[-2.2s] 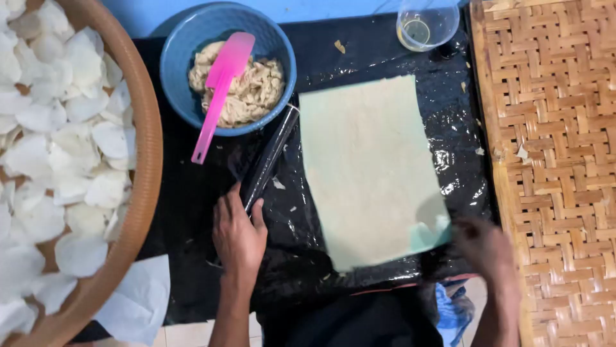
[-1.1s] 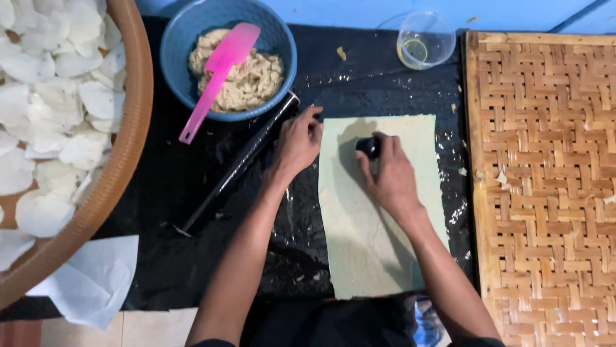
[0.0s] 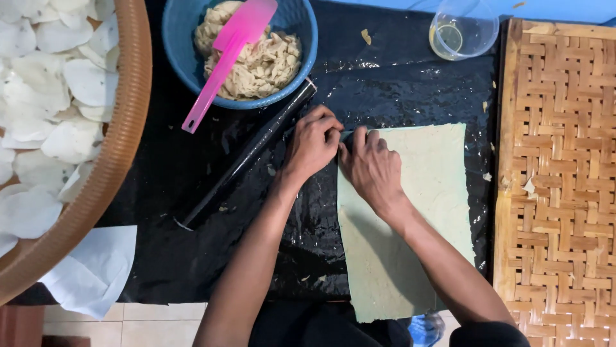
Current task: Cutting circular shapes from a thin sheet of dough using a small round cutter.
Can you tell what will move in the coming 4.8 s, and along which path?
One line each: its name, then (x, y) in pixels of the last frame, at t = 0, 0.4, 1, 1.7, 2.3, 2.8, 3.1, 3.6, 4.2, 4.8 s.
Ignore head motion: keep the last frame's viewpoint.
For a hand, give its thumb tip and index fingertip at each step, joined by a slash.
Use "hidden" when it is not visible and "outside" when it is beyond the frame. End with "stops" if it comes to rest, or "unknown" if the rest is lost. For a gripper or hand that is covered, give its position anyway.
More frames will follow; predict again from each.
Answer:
small black round cutter: (352, 141) (351, 142) (384, 149) (373, 141) (397, 141) (394, 138) (392, 133) (393, 137) (423, 144) (414, 137)
thin dough sheet on green mat: (406, 220) (405, 220) (401, 223) (401, 221) (400, 223) (396, 218) stops
right hand: (340, 148)/(361, 142) (340, 149)/(360, 134) (375, 156)/(398, 136) (360, 146)/(381, 131) (386, 144)/(405, 132) (385, 146)/(404, 125) (379, 136)/(400, 130) (379, 141)/(400, 129) (411, 151)/(437, 136) (399, 137)/(419, 135)

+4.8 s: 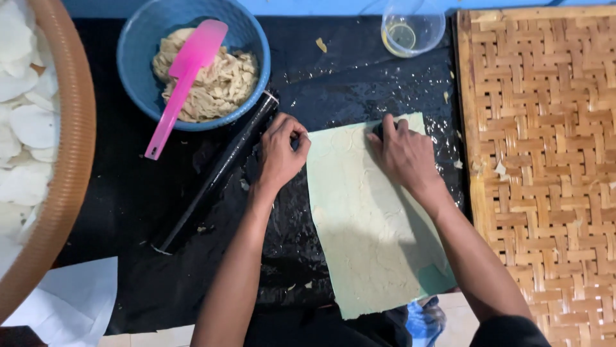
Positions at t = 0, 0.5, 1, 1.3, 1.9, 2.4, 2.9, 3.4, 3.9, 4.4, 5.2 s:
small black round cutter: (383, 131) (385, 129) (405, 126) (402, 123) (441, 126) (421, 122) (402, 136) (317, 157) (314, 159) (351, 157) (335, 152)
right hand: (368, 133)/(389, 128) (375, 134)/(395, 125) (394, 134)/(417, 119) (391, 125)/(415, 120) (433, 127)/(453, 114) (410, 123)/(431, 121) (386, 143)/(408, 127) (301, 168)/(322, 155) (301, 173)/(316, 156) (344, 165)/(360, 146) (322, 163)/(338, 152)

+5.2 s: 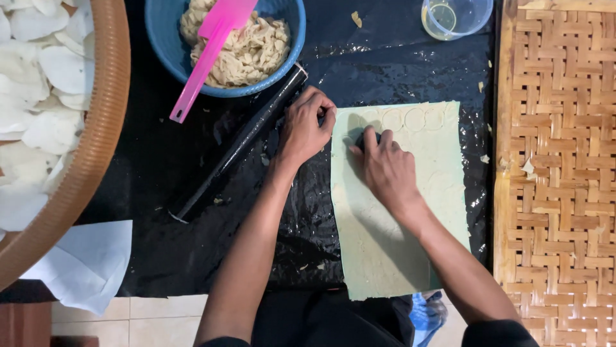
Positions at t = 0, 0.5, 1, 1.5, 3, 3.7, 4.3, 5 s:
small black round cutter: (366, 141) (389, 137) (382, 139) (381, 137) (402, 141) (427, 137) (424, 136) (444, 135)
right hand: (351, 151)/(368, 141) (377, 144)/(392, 129) (369, 147)/(393, 134) (368, 139)/(395, 131) (389, 145)/(411, 130) (415, 144)/(437, 128) (414, 135)/(437, 128) (437, 134)/(460, 136)

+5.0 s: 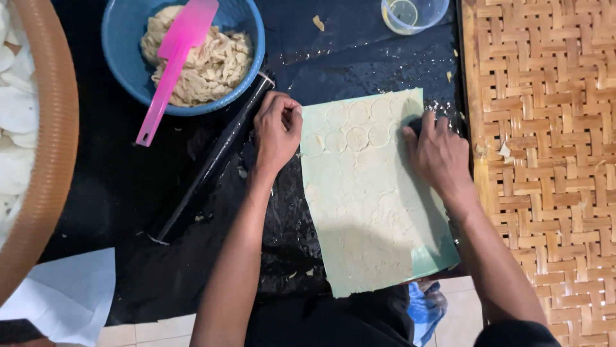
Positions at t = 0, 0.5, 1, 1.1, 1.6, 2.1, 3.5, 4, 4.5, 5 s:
small black round cutter: (417, 126) (402, 137) (311, 165) (309, 163) (310, 164) (334, 161) (372, 159) (360, 150) (356, 146) (385, 141)
thin dough sheet on green mat: (372, 192) (370, 194) (370, 190) (369, 189) (370, 189) (365, 188) (372, 185) (367, 178) stops
right hand: (409, 126)/(433, 126) (387, 144)/(408, 128) (297, 173)/(322, 158) (297, 170)/(320, 154) (298, 175)/(313, 151) (323, 172)/(341, 148) (363, 162)/(381, 148) (349, 159)/(367, 140) (344, 149)/(366, 141) (375, 144)/(396, 131)

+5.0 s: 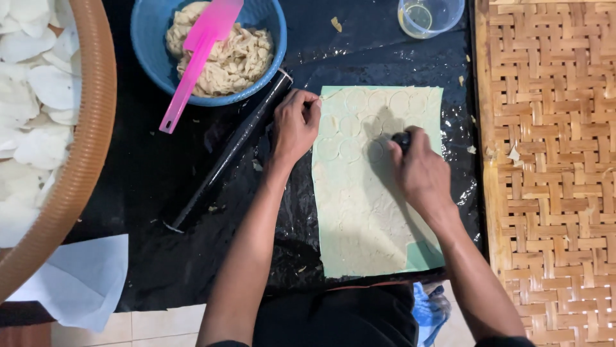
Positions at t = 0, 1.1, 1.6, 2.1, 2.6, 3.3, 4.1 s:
small black round cutter: (400, 142) (392, 145) (417, 149) (413, 147) (446, 150) (434, 144) (449, 107)
right hand: (390, 143)/(411, 132) (379, 149)/(404, 138) (405, 154)/(424, 140) (400, 148)/(422, 146) (436, 152)/(456, 138) (425, 144)/(445, 141) (466, 87)/(457, 94)

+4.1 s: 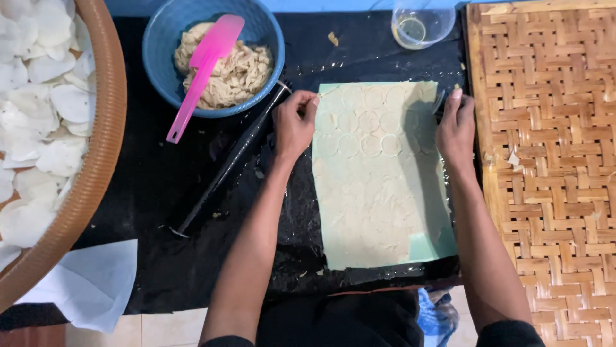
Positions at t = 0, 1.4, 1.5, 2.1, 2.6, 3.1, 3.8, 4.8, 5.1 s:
small black round cutter: (442, 112) (321, 164) (325, 160) (326, 184) (325, 183) (373, 262) (365, 168) (340, 132) (344, 133)
thin dough sheet on green mat: (380, 174) (377, 168) (379, 170) (376, 167) (376, 168) (371, 169) (370, 138) stops
left hand: (316, 101)/(315, 102) (313, 100)/(311, 101) (313, 100)/(311, 101) (312, 102)/(311, 103) (312, 103)/(310, 104) (311, 100)/(309, 103) (308, 94)/(308, 90) (310, 97)/(300, 99) (307, 103)/(299, 96)
right hand: (456, 93)/(449, 99) (311, 176)/(328, 159) (315, 167)/(335, 157) (313, 190)/(337, 175) (312, 191)/(333, 174) (364, 266)/(385, 258) (352, 174)/(373, 158) (327, 140)/(347, 122) (334, 138)/(353, 123)

